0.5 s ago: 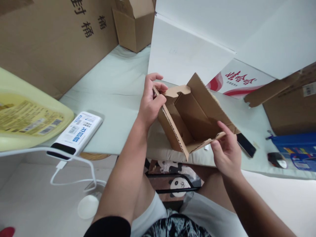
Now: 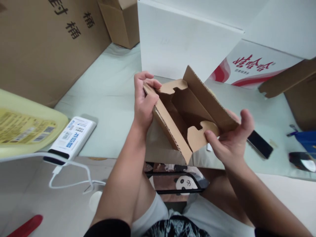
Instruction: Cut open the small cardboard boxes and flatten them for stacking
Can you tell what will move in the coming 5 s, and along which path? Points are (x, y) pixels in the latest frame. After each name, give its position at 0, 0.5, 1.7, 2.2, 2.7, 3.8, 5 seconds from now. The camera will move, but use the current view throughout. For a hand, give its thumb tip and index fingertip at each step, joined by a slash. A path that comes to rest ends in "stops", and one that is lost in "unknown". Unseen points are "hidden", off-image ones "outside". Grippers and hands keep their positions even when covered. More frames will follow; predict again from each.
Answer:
small brown cardboard box: (187, 115) (187, 116) (191, 112) (188, 86) (201, 106) (203, 109) (206, 111)
white utility knife: (209, 147) (209, 147) (209, 147) (209, 147) (209, 147) (209, 147) (265, 114)
left hand: (160, 91)/(154, 78) (164, 87)/(154, 79) (172, 99)/(174, 89) unknown
right hand: (206, 130)/(241, 107) (206, 131)/(210, 117) (221, 132)/(216, 113) (207, 138)/(204, 119) (227, 130)/(214, 115) (226, 126)/(211, 114) (237, 115)/(235, 108)

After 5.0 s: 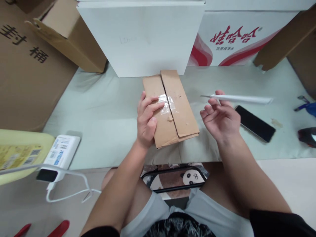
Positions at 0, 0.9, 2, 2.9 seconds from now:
small brown cardboard box: (171, 109) (174, 110) (174, 111) (151, 93)
white utility knife: (239, 99) (213, 131) (215, 137) (194, 115)
left hand: (155, 118)/(166, 106) (169, 126)/(176, 112) (167, 126)/(176, 112) (125, 104)/(135, 104)
right hand: (215, 104)/(214, 96) (190, 119)/(190, 115) (191, 125)/(191, 127) (200, 118)/(193, 107)

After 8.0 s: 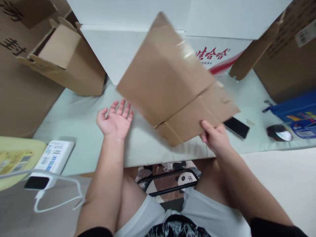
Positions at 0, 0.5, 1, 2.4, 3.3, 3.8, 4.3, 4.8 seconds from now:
small brown cardboard box: (175, 86) (313, 68) (259, 75) stops
small brown cardboard box: (69, 61) (69, 61) (69, 61) (84, 73) (145, 130) (152, 108) (149, 121) (151, 123)
left hand: (104, 107)/(113, 104) (106, 105)/(112, 106) (107, 102)/(114, 106) (68, 117)/(70, 122) (109, 105)/(115, 105) (108, 105)/(107, 107) (126, 107)/(115, 93) (121, 107)/(129, 102)
right hand: (200, 120)/(202, 126) (302, 109)/(297, 112) (252, 95)/(251, 92) (86, 86)/(78, 83) (165, 160)/(164, 157) (172, 122)/(171, 97) (172, 130)/(172, 111) (178, 123)/(166, 111)

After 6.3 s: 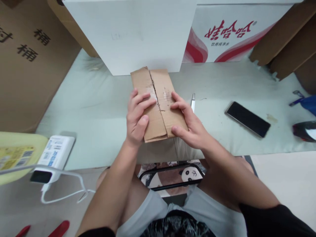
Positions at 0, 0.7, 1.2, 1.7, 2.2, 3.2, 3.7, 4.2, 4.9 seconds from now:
small brown cardboard box: (157, 104) (168, 110) (179, 107) (178, 107) (165, 94) (178, 85) (176, 77) (174, 104) (176, 105)
white utility knife: (193, 103) (193, 103) (193, 103) (193, 103) (193, 103) (193, 103) (193, 103) (193, 103) (200, 117)
left hand: (147, 116)/(153, 102) (161, 125)/(168, 111) (168, 118)/(167, 99) (178, 128)/(179, 115) (174, 125)/(165, 101) (145, 111)/(154, 108) (170, 125)/(158, 99) (187, 139)/(190, 116) (188, 138)/(188, 119)
right hand: (169, 131)/(164, 108) (187, 119)/(170, 115) (198, 122)/(180, 117) (195, 121)/(180, 116) (200, 109)/(185, 95) (194, 118)/(196, 87) (193, 105)/(176, 101) (183, 116)/(183, 122) (194, 109)/(192, 105)

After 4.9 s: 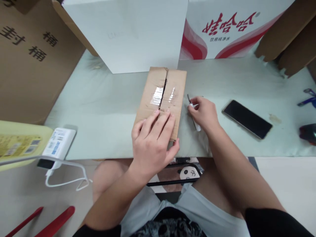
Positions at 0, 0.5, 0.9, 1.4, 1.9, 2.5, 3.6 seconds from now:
small brown cardboard box: (163, 102) (162, 102) (162, 102) (169, 106) (165, 104) stops
white utility knife: (195, 115) (201, 108) (244, 85) (245, 98) (195, 120) (188, 120) (199, 131)
left hand: (175, 135)/(174, 116) (173, 136)/(174, 117) (163, 139)/(172, 121) (178, 140)/(181, 129) (183, 140)/(183, 132) (182, 139)/(181, 134) (184, 139)/(184, 134)
right hand: (189, 107)/(188, 103) (200, 100)/(200, 91) (212, 84)/(214, 85) (229, 73)/(219, 88) (173, 107)/(173, 105) (171, 108)/(172, 108) (179, 116)/(178, 120)

